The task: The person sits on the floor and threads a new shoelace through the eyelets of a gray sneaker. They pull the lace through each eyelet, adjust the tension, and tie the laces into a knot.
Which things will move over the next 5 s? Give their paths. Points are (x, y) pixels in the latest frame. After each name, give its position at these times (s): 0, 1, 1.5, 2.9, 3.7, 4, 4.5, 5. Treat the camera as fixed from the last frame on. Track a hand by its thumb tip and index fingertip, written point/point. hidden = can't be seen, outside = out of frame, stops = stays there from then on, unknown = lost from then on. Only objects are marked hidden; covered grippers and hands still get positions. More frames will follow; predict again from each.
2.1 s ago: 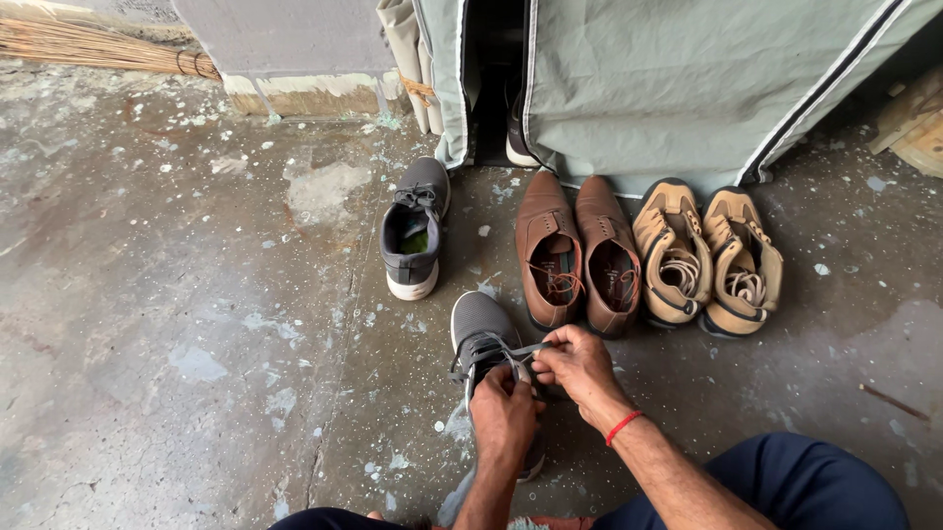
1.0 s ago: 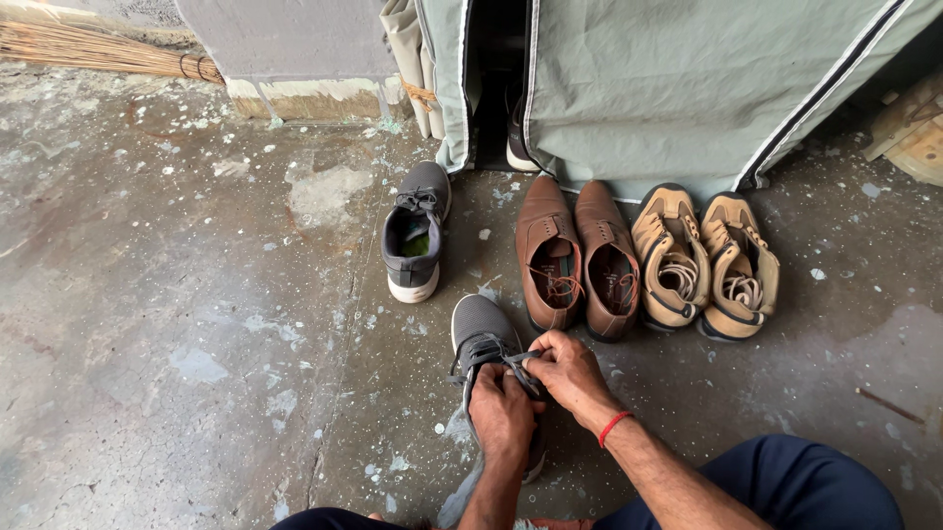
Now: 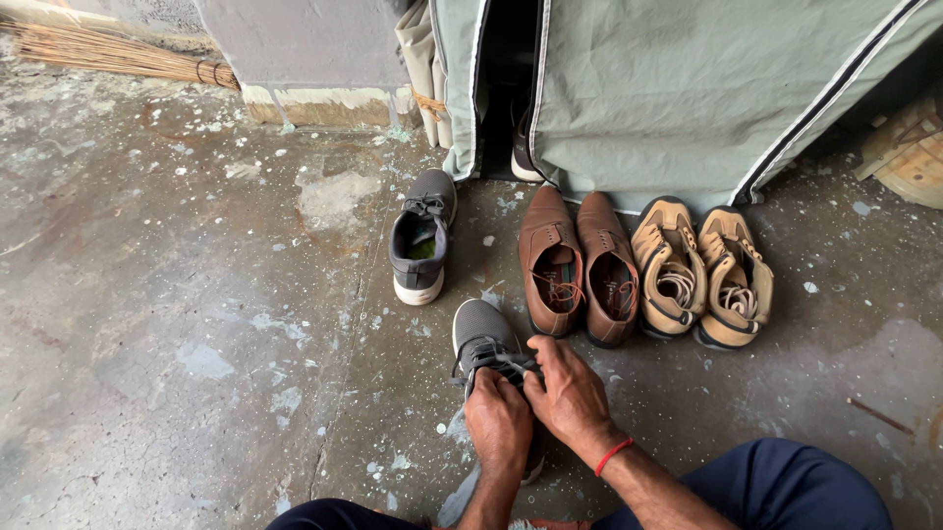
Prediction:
gray sneaker: (497, 383) (503, 391) (505, 393) (515, 398) stops
left hand: (501, 379)/(503, 382) (498, 385)/(505, 389) (491, 402)/(467, 388) (488, 405)/(480, 392) (492, 412)/(488, 395) (484, 397)/(488, 387) (481, 394)/(488, 398) (465, 396)/(471, 392)
right hand: (528, 375)/(535, 340) (522, 381)/(518, 365) (519, 380)/(519, 376) (493, 381)/(493, 380) (503, 394)/(509, 395) (505, 393)/(509, 391) (521, 394)/(527, 368) (555, 386)/(559, 362)

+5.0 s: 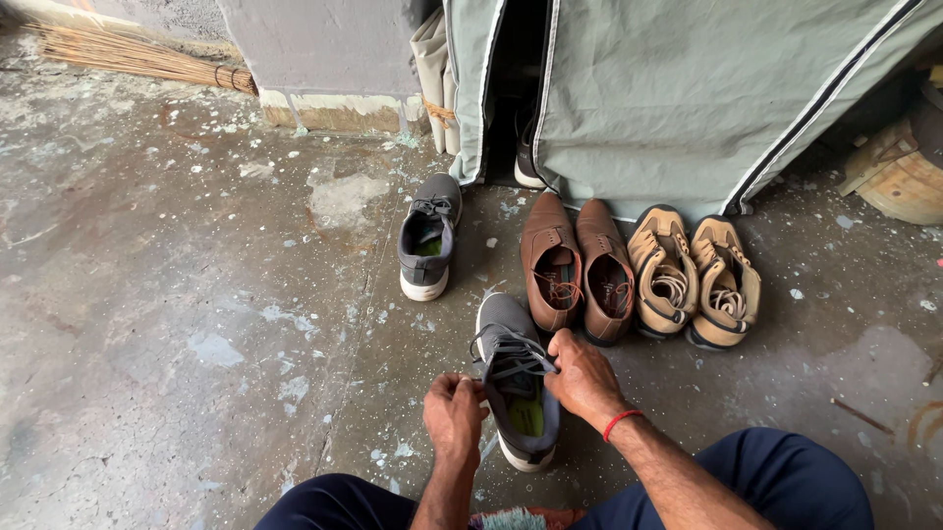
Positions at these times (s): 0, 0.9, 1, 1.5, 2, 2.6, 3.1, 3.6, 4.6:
left hand: (465, 383)/(471, 380) (355, 387)/(350, 384) (368, 389)/(357, 389) (481, 384)/(486, 377) (481, 386)/(483, 381) (487, 363)/(493, 358) (496, 362)/(497, 359) (494, 359)/(494, 357) (491, 354)/(493, 349)
right hand: (552, 376)/(556, 353) (553, 376)/(558, 347) (551, 378)/(557, 348) (541, 375)/(552, 362) (539, 345)/(541, 345) (543, 347)/(543, 355) (541, 358)/(535, 351) (560, 354)/(546, 352) (514, 352)/(515, 350)

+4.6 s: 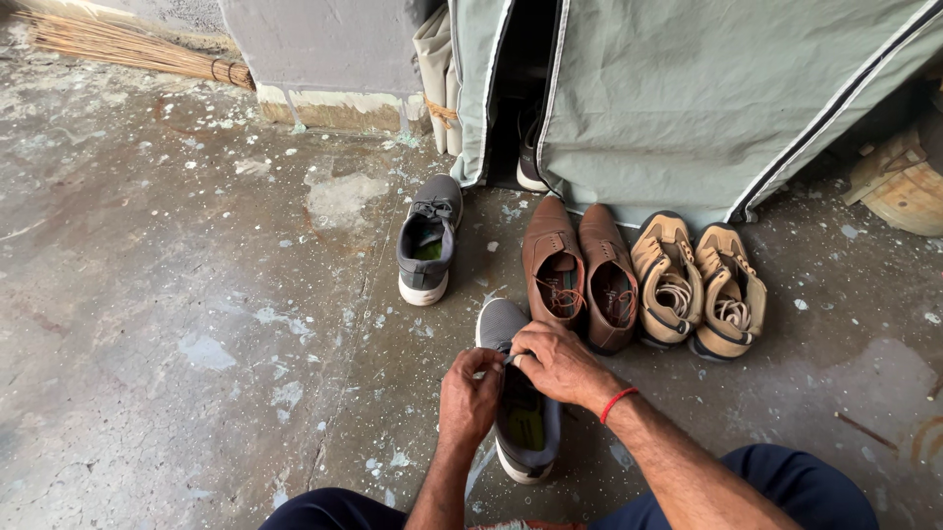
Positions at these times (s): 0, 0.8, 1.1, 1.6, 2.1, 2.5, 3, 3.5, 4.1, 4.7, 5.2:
gray shoelace: (508, 358) (515, 364) (517, 363) (526, 359) (528, 358) (532, 359) (535, 364) (533, 364) (522, 363) stops
left hand: (495, 362)/(497, 356) (484, 379)/(497, 372) (487, 381)/(500, 370) (522, 363)/(524, 358) (526, 356)/(532, 364) (535, 364)/(529, 363) (528, 358)/(522, 356) (523, 359)/(520, 357) (487, 387)/(493, 378) (478, 383)/(480, 386) (469, 383)/(473, 380)
right hand: (518, 360)/(519, 358) (540, 356)/(534, 355) (546, 353)/(536, 350) (542, 357)/(536, 352) (543, 358)/(536, 352) (543, 362)/(536, 348) (556, 349)/(546, 344) (545, 359)/(538, 354) (553, 355)/(548, 358) (545, 356)/(543, 360) (541, 359)/(541, 364)

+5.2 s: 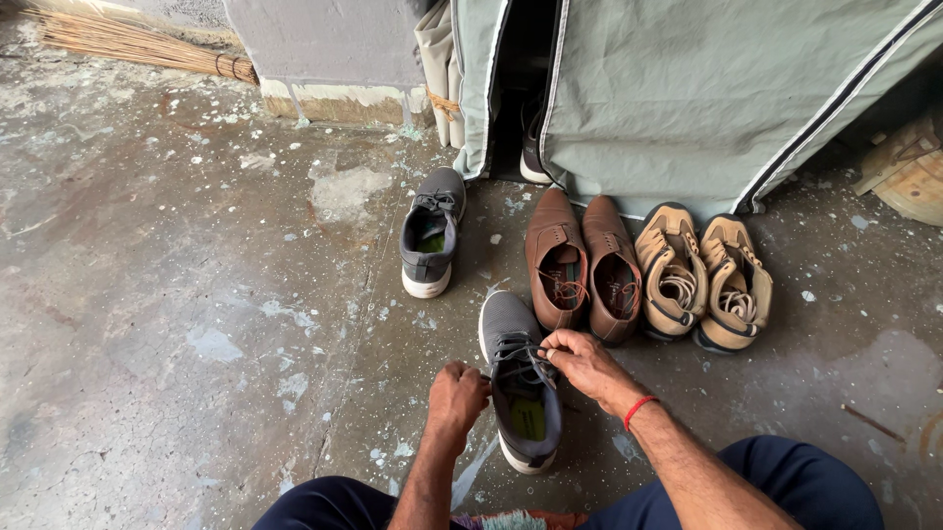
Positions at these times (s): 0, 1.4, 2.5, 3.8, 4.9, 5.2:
left hand: (471, 378)/(475, 375) (455, 380)/(462, 381) (496, 380)/(493, 378) (513, 381)/(492, 379) (484, 401)/(473, 388) (484, 401)/(475, 386)
right hand: (543, 353)/(543, 359) (544, 350)/(539, 355) (546, 343)/(539, 345) (541, 374)/(548, 353) (569, 379)/(575, 368) (567, 379)/(569, 363)

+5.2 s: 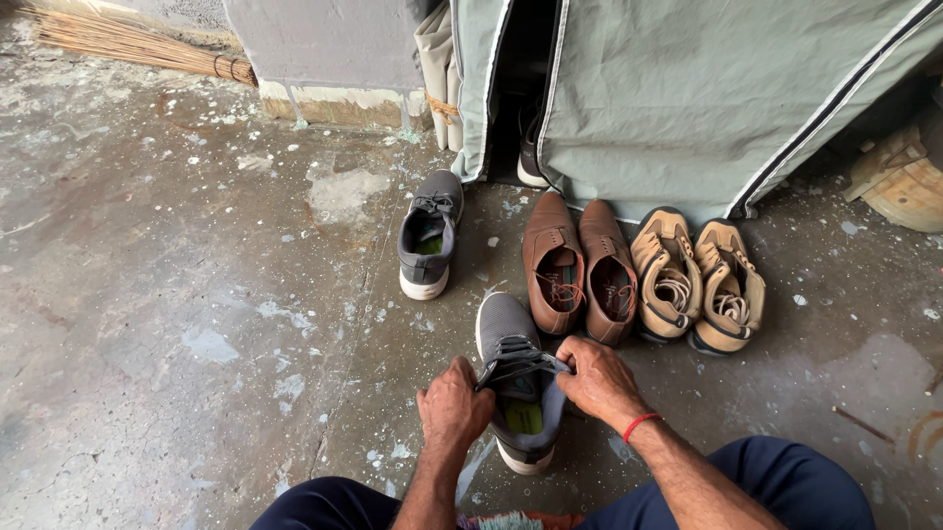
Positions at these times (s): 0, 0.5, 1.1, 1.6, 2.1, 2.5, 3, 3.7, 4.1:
left hand: (480, 399)/(471, 384) (474, 399)/(474, 368) (486, 403)/(491, 354) (497, 398)/(486, 360) (483, 366)/(488, 359) (506, 372)/(486, 367) (490, 375)/(478, 377) (490, 371)/(487, 356) (492, 373)/(487, 364)

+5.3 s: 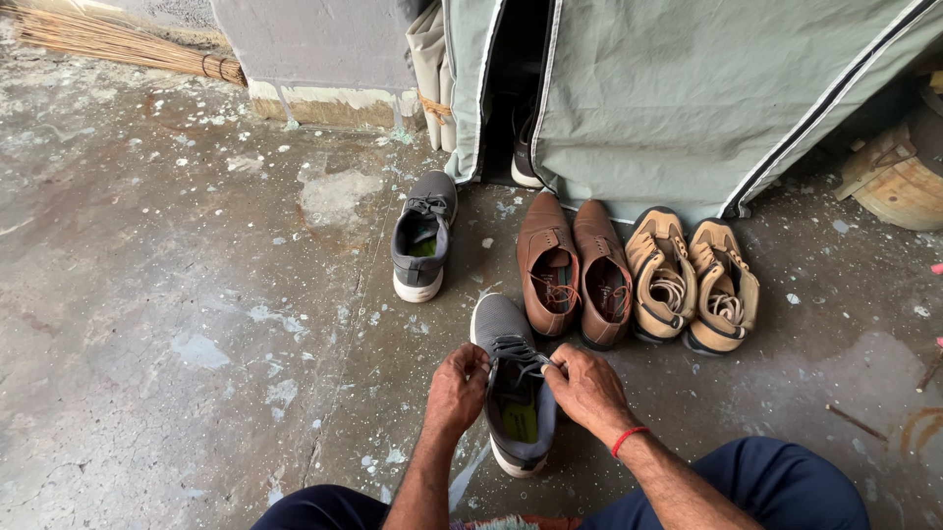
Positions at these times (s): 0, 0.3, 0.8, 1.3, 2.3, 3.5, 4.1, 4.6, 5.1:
left hand: (484, 365)/(487, 366) (483, 364)/(486, 362) (486, 367)/(487, 366) (485, 368)/(488, 362) (508, 387)/(484, 359) (511, 395)/(482, 361) (508, 390)/(484, 344) (491, 400)/(474, 359) (490, 391)/(474, 374)
right hand: (548, 370)/(558, 373) (548, 370)/(557, 372) (545, 372)/(555, 371) (543, 366)/(554, 373) (532, 352)/(529, 350) (539, 340)/(537, 347) (533, 348)/(528, 351) (529, 347)/(527, 344) (528, 353)/(518, 344)

